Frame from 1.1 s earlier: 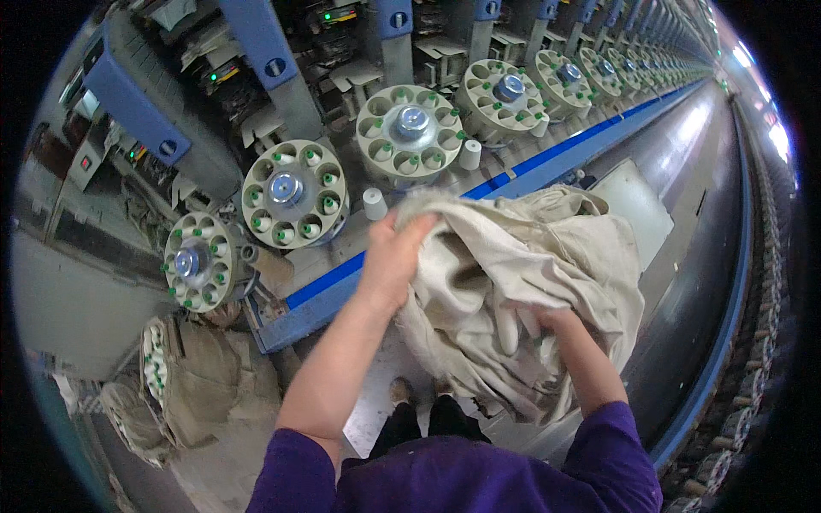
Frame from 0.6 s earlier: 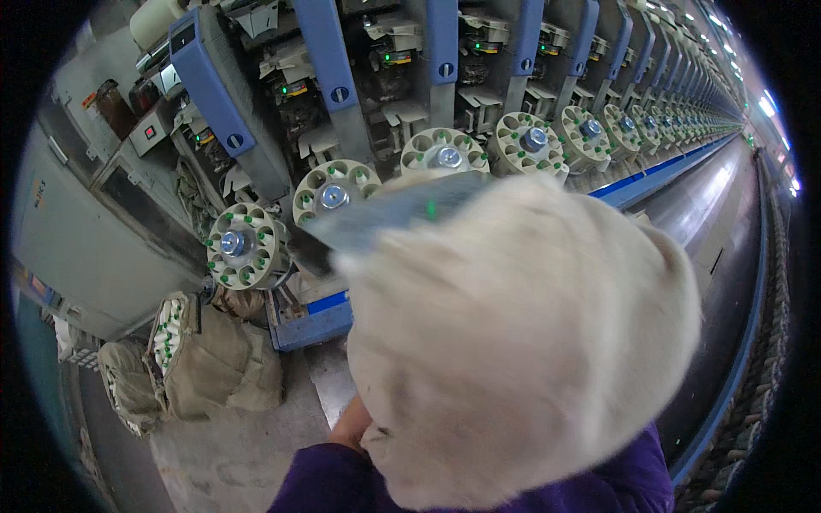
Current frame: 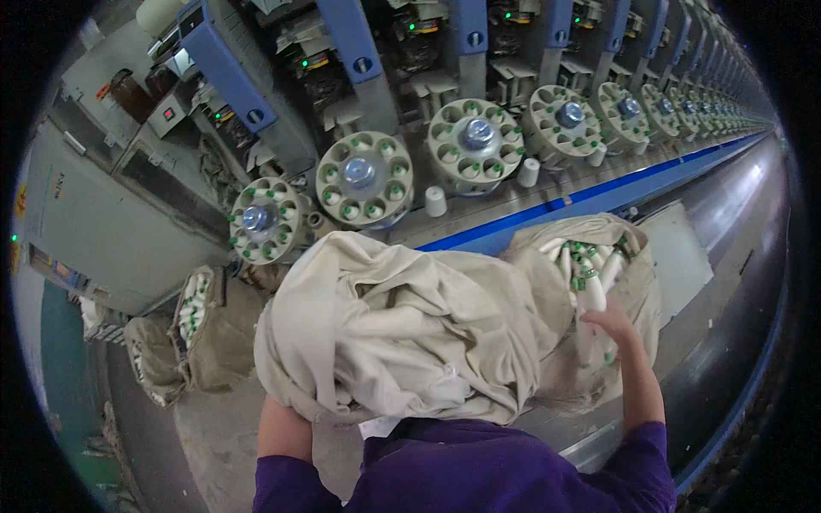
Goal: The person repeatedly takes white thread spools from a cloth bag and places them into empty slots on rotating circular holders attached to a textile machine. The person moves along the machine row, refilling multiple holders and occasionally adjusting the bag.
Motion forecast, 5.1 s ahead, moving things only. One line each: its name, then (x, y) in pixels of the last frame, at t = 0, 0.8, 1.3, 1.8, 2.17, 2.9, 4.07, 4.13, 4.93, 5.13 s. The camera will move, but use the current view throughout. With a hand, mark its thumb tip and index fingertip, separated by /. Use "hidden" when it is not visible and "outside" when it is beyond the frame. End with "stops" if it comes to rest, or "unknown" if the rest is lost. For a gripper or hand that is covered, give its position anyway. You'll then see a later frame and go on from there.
empty beige cloth bag: (398, 333) (368, 368) (332, 295) (261, 368) (237, 396) (278, 282) (282, 292) stops
cloth bag of white spools with dark handles: (221, 327) (221, 327) (221, 327) (221, 327) (221, 327) (221, 327) (203, 322) (203, 322) (184, 365) (202, 389)
white thread spool with green tip: (594, 301) (570, 290) (570, 290) hidden hidden hidden hidden hidden hidden hidden
white thread spool with green tip: hidden hidden (421, 297) (600, 257) (534, 279) hidden hidden hidden hidden hidden
left hand: (316, 295)/(319, 280) (267, 331)/(267, 321) (195, 303)/(194, 309) (159, 401)/(158, 390) (180, 411)/(179, 409) (236, 402)/(240, 397) (196, 345)/(190, 342) (197, 346)/(191, 342) (177, 413)/(181, 410) (184, 415)/(182, 414)
right hand: (584, 322)/(590, 303) (348, 374)/(338, 346) (403, 333)/(416, 329) (599, 292)/(612, 268) (525, 304)/(535, 272) (211, 266)/(212, 251) (234, 284)/(256, 272) (233, 283)/(256, 277) (240, 392)/(250, 388) (263, 447)/(274, 444)

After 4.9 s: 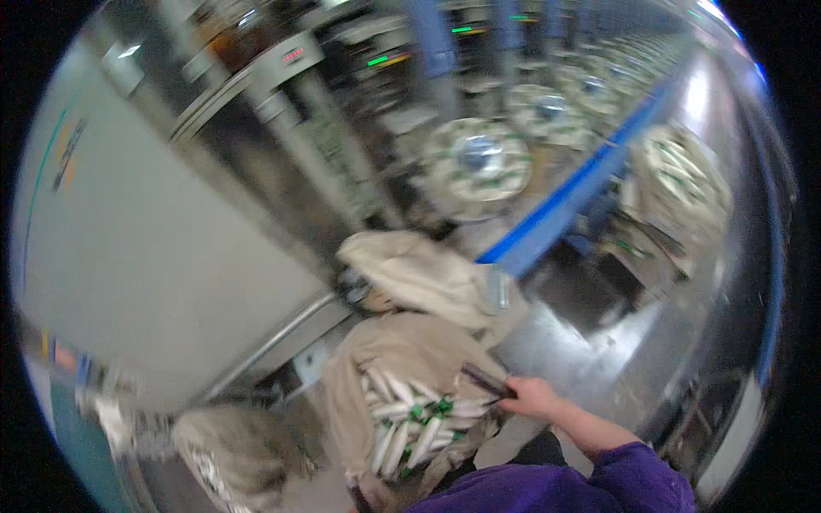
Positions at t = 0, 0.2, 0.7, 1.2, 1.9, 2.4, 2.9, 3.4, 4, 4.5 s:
cloth bag of white spools with dark handles: (413, 408) (472, 401) (684, 388) (740, 354) (765, 255) (743, 147) (709, 130) (712, 119) (716, 126) (730, 133)
left hand: (381, 512)/(371, 508) (403, 506)/(391, 509) (618, 399)/(606, 379) (732, 296)/(728, 295) (744, 220)/(743, 222) (735, 171)/(728, 173) (697, 124)/(694, 130) (697, 121)/(693, 129) (723, 168)/(716, 165) (725, 298)/(717, 304)
right hand: (504, 399)/(511, 386) (566, 444)/(570, 431) (684, 467)/(687, 466) (705, 443)/(702, 459) (769, 331)/(770, 347) (769, 151)/(771, 154) (706, 107)/(702, 109) (740, 151)/(731, 139) (716, 108)/(711, 96) (686, 204)/(673, 194)

